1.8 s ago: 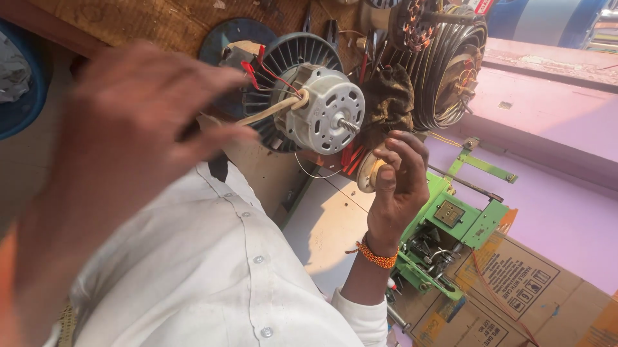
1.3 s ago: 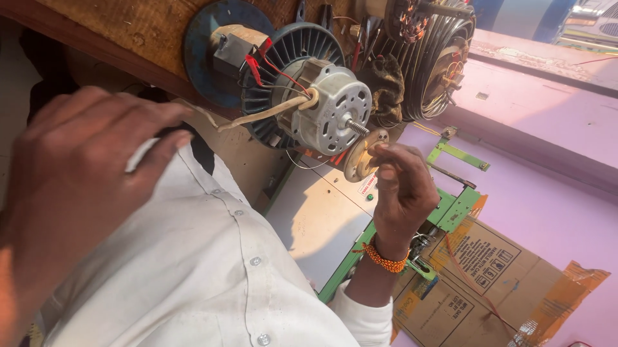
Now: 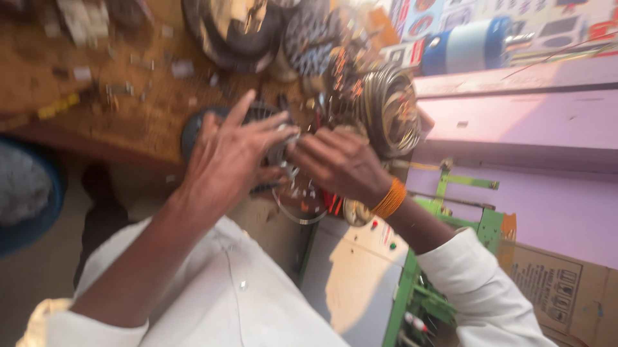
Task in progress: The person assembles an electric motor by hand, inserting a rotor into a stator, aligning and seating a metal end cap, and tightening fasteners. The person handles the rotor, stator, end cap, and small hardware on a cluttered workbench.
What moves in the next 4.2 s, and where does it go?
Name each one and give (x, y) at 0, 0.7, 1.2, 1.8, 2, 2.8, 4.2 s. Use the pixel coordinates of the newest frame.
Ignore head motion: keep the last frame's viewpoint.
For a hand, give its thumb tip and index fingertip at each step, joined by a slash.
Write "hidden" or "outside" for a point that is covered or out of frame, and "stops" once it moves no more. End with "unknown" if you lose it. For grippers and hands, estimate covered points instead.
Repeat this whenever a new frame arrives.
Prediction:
silver electric motor with wire leads: (283, 149) (267, 151) (265, 151) (262, 148) (263, 149) (264, 149) (276, 152)
left hand: (277, 179)/(292, 128) (273, 183)/(286, 131) (275, 184)/(282, 126) (274, 182)/(282, 126) (275, 180)/(281, 126) (276, 179)/(282, 126) (280, 176)/(279, 119)
right hand: (302, 166)/(297, 147) (291, 165)/(295, 158) (293, 163)/(296, 152) (284, 162)/(296, 153) (285, 165)/(297, 151) (286, 166)/(295, 155) (281, 164)/(311, 157)

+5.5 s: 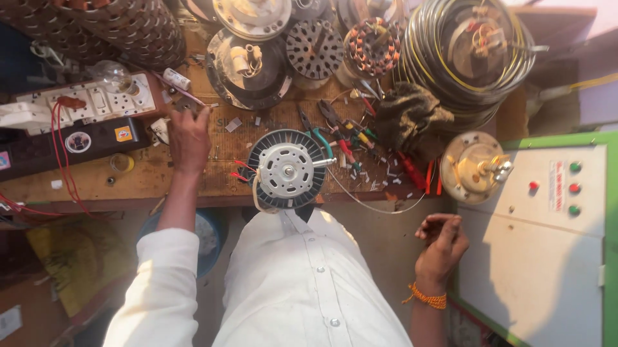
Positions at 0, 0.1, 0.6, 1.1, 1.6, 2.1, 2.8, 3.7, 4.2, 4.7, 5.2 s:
small metal screw: hidden hidden (284, 219) (276, 229) (271, 220) hidden hidden hidden hidden hidden hidden
left hand: (202, 123)/(207, 108) (200, 116)/(200, 101) (283, 225)/(272, 213) (280, 237)/(268, 224) (262, 221)/(253, 214) (209, 133)/(201, 128) (247, 178)/(244, 162) (263, 183)/(257, 167) (265, 182)/(258, 164) (263, 184)/(255, 166) (258, 185)/(255, 172)
right hand: (457, 217)/(431, 221) (448, 211)/(426, 218) (302, 206)/(294, 238) (278, 224)/(284, 226) (296, 222)/(297, 217) (359, 205)/(355, 209) (286, 211)/(290, 145) (281, 203)/(272, 145) (280, 206)/(271, 145) (279, 207)/(268, 146) (282, 207)/(269, 150)

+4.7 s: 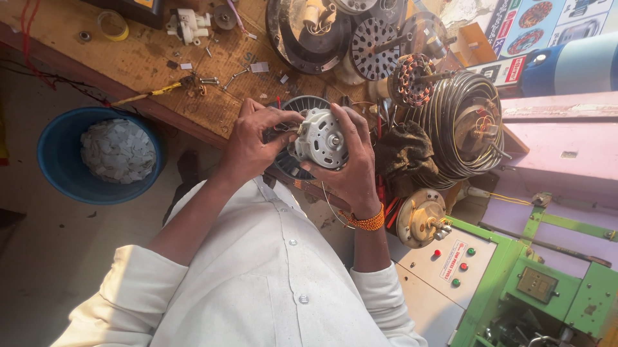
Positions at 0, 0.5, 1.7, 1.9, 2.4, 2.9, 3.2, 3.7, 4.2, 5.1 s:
left hand: (296, 139)/(302, 117) (291, 137)/(300, 122) (293, 143)/(301, 102) (294, 143)/(304, 121) (303, 139)/(301, 127) (302, 139)/(298, 129) stops
right hand: (300, 168)/(333, 106) (302, 169)/(332, 110) (303, 170)/(328, 115) (302, 167)/(329, 114) (303, 172)/(328, 116) stops

